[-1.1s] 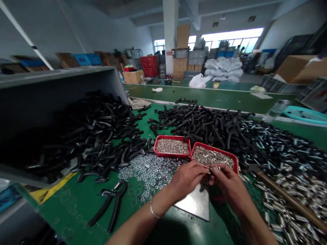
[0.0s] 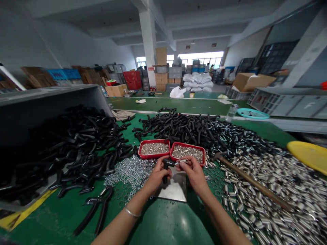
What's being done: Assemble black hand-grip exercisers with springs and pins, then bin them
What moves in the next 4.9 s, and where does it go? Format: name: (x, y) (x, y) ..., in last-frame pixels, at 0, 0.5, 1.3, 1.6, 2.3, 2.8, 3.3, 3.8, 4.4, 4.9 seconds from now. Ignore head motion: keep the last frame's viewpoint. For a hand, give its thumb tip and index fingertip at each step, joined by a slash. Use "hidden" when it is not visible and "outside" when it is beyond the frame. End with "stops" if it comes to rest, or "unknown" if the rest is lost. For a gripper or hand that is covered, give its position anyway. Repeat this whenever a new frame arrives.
silver coil spring: (183, 161) (180, 166) (170, 161) (167, 159) (169, 161) (169, 161) (168, 161) (164, 159) (164, 158) (168, 159)
black grip handle with adjuster slot: (167, 171) (170, 178) (172, 180) (171, 175) (173, 178) (173, 172) (176, 174) (168, 175) (169, 177) (172, 179)
left hand: (169, 172)/(168, 158) (176, 177)/(175, 167) (174, 162)/(174, 164) (169, 160)/(172, 163) (171, 163)/(174, 166) (169, 162)/(172, 163) (168, 161)/(171, 162) (168, 159)/(170, 163) (166, 158)/(168, 162) (168, 160)/(171, 164)
right hand: (181, 162)/(183, 160) (177, 166)/(178, 164) (195, 177)/(196, 179) (196, 177)/(196, 179) unknown

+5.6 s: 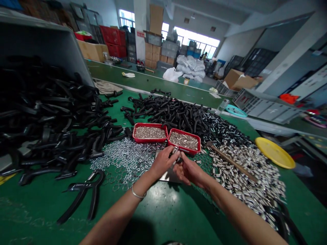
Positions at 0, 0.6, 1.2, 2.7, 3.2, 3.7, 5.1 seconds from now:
silver coil spring: (175, 150) (173, 147) (173, 150) (174, 162) stops
black grip handle with adjuster slot: (177, 162) (178, 161) (177, 163) (166, 164) stops
wooden-handled claw hammer: (227, 158) (227, 158) (227, 158) (237, 163) (238, 179) (224, 193) (199, 175)
left hand: (178, 152)/(177, 155) (177, 150)/(177, 153) (177, 153)/(178, 149) (179, 137)/(178, 136) (176, 137)/(177, 139) (177, 138)/(178, 136) (176, 169)/(171, 153)
right hand: (182, 154)/(177, 169) (178, 164)/(179, 163) (182, 161)/(177, 168) (227, 155)/(226, 155) (232, 182)/(223, 180) (219, 194)/(214, 199) (194, 167)/(191, 163)

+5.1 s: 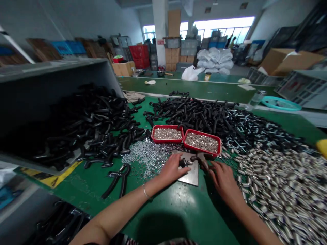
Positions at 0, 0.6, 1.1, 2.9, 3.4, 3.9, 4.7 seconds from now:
silver coil spring: (189, 163) (207, 170) (206, 169) hidden hidden (186, 159) (189, 162)
black grip handle with adjuster slot: (181, 163) (196, 185) (197, 174) (198, 179) (192, 176) (186, 173) (184, 165)
black hooked grip handle: hidden (146, 118) (148, 112) (186, 172) (181, 165) (178, 159) (180, 159)
wooden-handled claw hammer: (215, 178) (216, 169) (216, 169) (216, 169) (219, 168) (276, 185) (268, 181)
red-handled screwdriver: (217, 175) (217, 175) (217, 175) (217, 175) (205, 167) hidden hidden
left hand: (188, 169)/(184, 153) (145, 127)/(146, 125) (154, 118)/(149, 114) unknown
right hand: (208, 169)/(206, 165) (202, 171)/(200, 171) (200, 168)/(198, 168) (190, 176)/(186, 174) (208, 167)/(205, 162) (254, 168)/(251, 166) (201, 138)/(200, 138)

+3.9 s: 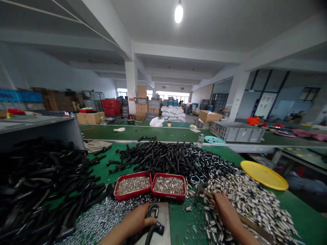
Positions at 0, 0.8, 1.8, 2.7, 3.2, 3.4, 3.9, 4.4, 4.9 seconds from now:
silver coil spring: (156, 213) (160, 216) (160, 216) (160, 219) (160, 217) (159, 217) (159, 217) (160, 210) (151, 211)
black grip handle with adjuster slot: (152, 231) (148, 219) (148, 219) (152, 229) (153, 230) (152, 230) (151, 228) (149, 219) (141, 234)
black hooked grip handle: (147, 216) (150, 215) (150, 215) (155, 212) (152, 213) (152, 214) (150, 216) (150, 216) (157, 232)
wooden-handled claw hammer: (228, 212) (224, 209) (224, 209) (224, 209) (223, 201) (203, 225) (189, 223) (207, 243) outside
left hand: (155, 222)/(153, 211) (158, 180)/(160, 180) (142, 205)/(141, 206) (156, 221)/(155, 222) (152, 233)/(155, 217) (152, 232)/(155, 217) (151, 232)/(148, 203) (151, 223)/(150, 202) (147, 229)/(148, 216)
right hand: (211, 199)/(210, 199) (168, 181)/(168, 181) (165, 205)/(165, 208) (196, 204)/(196, 203) (209, 205)/(211, 204) (188, 213)/(192, 220) (170, 215)/(174, 222) (189, 223)/(192, 237) (207, 203)/(211, 200)

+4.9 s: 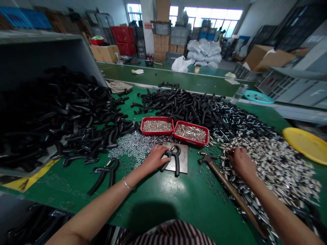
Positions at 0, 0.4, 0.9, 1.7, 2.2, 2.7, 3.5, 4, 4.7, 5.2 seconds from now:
red-handled screwdriver: (230, 154) (220, 135) (184, 137) (188, 132) (184, 140) (176, 141) (192, 170) stops
left hand: (171, 159)/(171, 151) (171, 159)/(170, 150) (171, 158)/(171, 150) (170, 161)/(171, 150) (170, 161)/(171, 150) (170, 161)/(171, 150) (162, 137)/(164, 134) (150, 123)/(151, 124) (171, 151)/(170, 152) (171, 152)/(171, 153)
right hand: (229, 155)/(234, 154) (214, 139)/(217, 139) (181, 139)/(182, 141) (183, 136)/(184, 138) (177, 145)/(179, 145) (173, 146)/(175, 145) (195, 151)/(195, 149) (165, 126)/(166, 126) (168, 124)/(168, 125) (187, 167)/(189, 171)

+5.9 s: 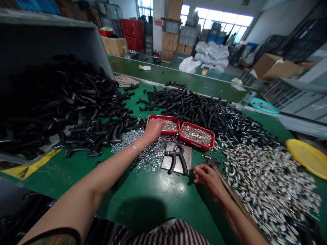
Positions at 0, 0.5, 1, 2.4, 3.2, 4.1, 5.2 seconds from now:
black hooked grip handle: (183, 161) (182, 164) (181, 163) (183, 163) (183, 163) (184, 162) (178, 166)
wooden-handled claw hammer: (231, 192) (231, 192) (231, 192) (199, 170) (204, 176) (203, 155) (204, 160)
left hand: (162, 127)/(164, 128) (157, 122)/(158, 123) (157, 126)/(159, 126) (164, 146)/(165, 147) (177, 142)/(178, 144) (178, 158)/(178, 158) (170, 161)/(168, 160)
right hand: (195, 168)/(196, 171) (179, 152)/(179, 155) (179, 154)/(177, 156) (190, 160)/(192, 168) (202, 162)/(196, 169) (194, 146)/(194, 151) (193, 152)/(193, 158)

